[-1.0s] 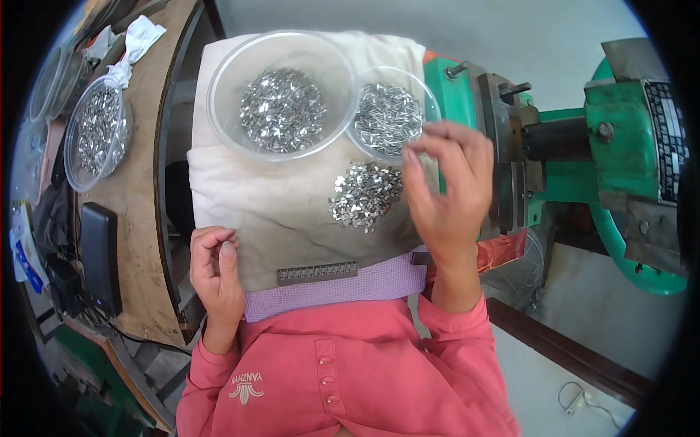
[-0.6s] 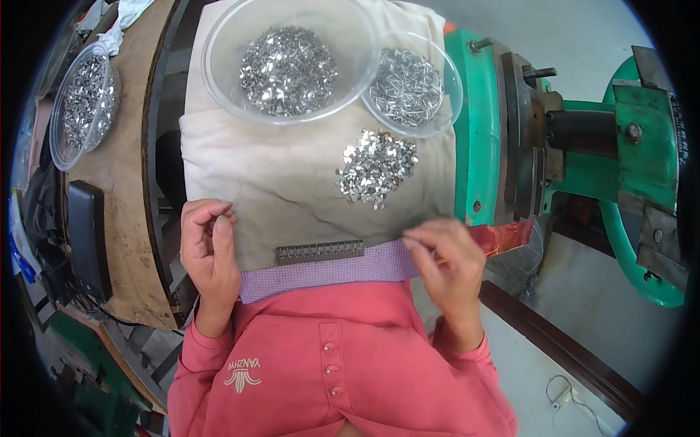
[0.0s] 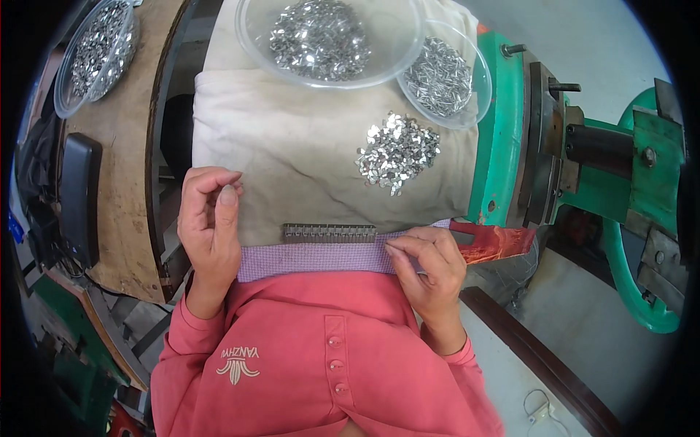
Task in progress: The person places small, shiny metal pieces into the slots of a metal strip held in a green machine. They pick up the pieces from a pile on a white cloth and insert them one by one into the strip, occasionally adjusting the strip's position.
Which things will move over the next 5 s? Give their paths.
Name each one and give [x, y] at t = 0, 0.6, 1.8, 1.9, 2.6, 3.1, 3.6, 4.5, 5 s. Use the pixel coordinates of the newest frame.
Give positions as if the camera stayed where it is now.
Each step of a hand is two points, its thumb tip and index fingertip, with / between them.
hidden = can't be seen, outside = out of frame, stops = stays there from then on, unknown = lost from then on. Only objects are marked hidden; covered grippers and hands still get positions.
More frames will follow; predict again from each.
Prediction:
left hand: [225, 187]/[233, 175] [226, 190]/[233, 177] [283, 252]/[282, 229] [285, 251]/[282, 229] [285, 251]/[280, 230] [279, 245]/[275, 225] [270, 241]/[265, 220] stops
right hand: [388, 248]/[395, 243] [385, 242]/[386, 234] [387, 241]/[389, 233] [387, 241]/[388, 233] [384, 240]/[386, 232] [383, 242]/[383, 232] [375, 237]/[378, 229] stops

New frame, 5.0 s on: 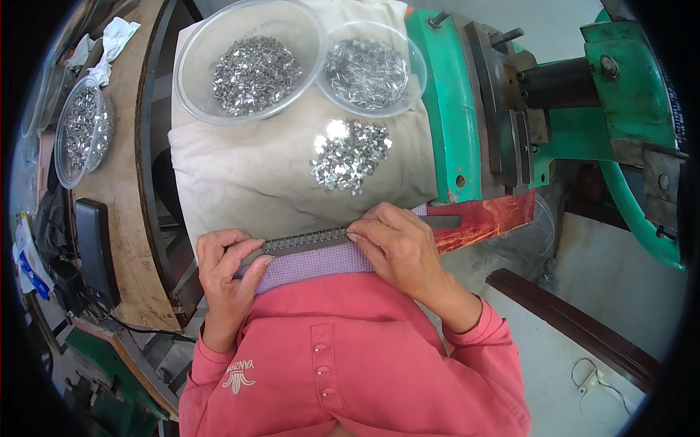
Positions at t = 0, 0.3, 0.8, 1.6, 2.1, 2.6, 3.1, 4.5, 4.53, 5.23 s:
slotted dark metal strip: [305, 241] [305, 241] [307, 240] [306, 243] [310, 243] [308, 240] [309, 241] [310, 256] [311, 259] [350, 255]
flat plain metal bar: [441, 222] [441, 222] [441, 222] [441, 222] [433, 224] [436, 229] [334, 239] [309, 251] [310, 253] [357, 249]
left hand: [267, 261]/[256, 243] [268, 260]/[256, 242] [269, 259]/[258, 243] [273, 264]/[261, 248] [273, 263]/[263, 244] [271, 260]/[261, 242] [252, 251]/[248, 247] [273, 272]/[265, 252] [275, 273]/[266, 254] [302, 273]/[300, 255]
right hand: [357, 236]/[355, 229] [357, 234]/[354, 228] [362, 232]/[360, 225] [356, 240]/[357, 234] [429, 237]/[437, 219] [440, 243]/[449, 226] [360, 247]/[359, 226] [346, 259]/[349, 239] [346, 260]/[349, 241] [386, 251]/[398, 231]

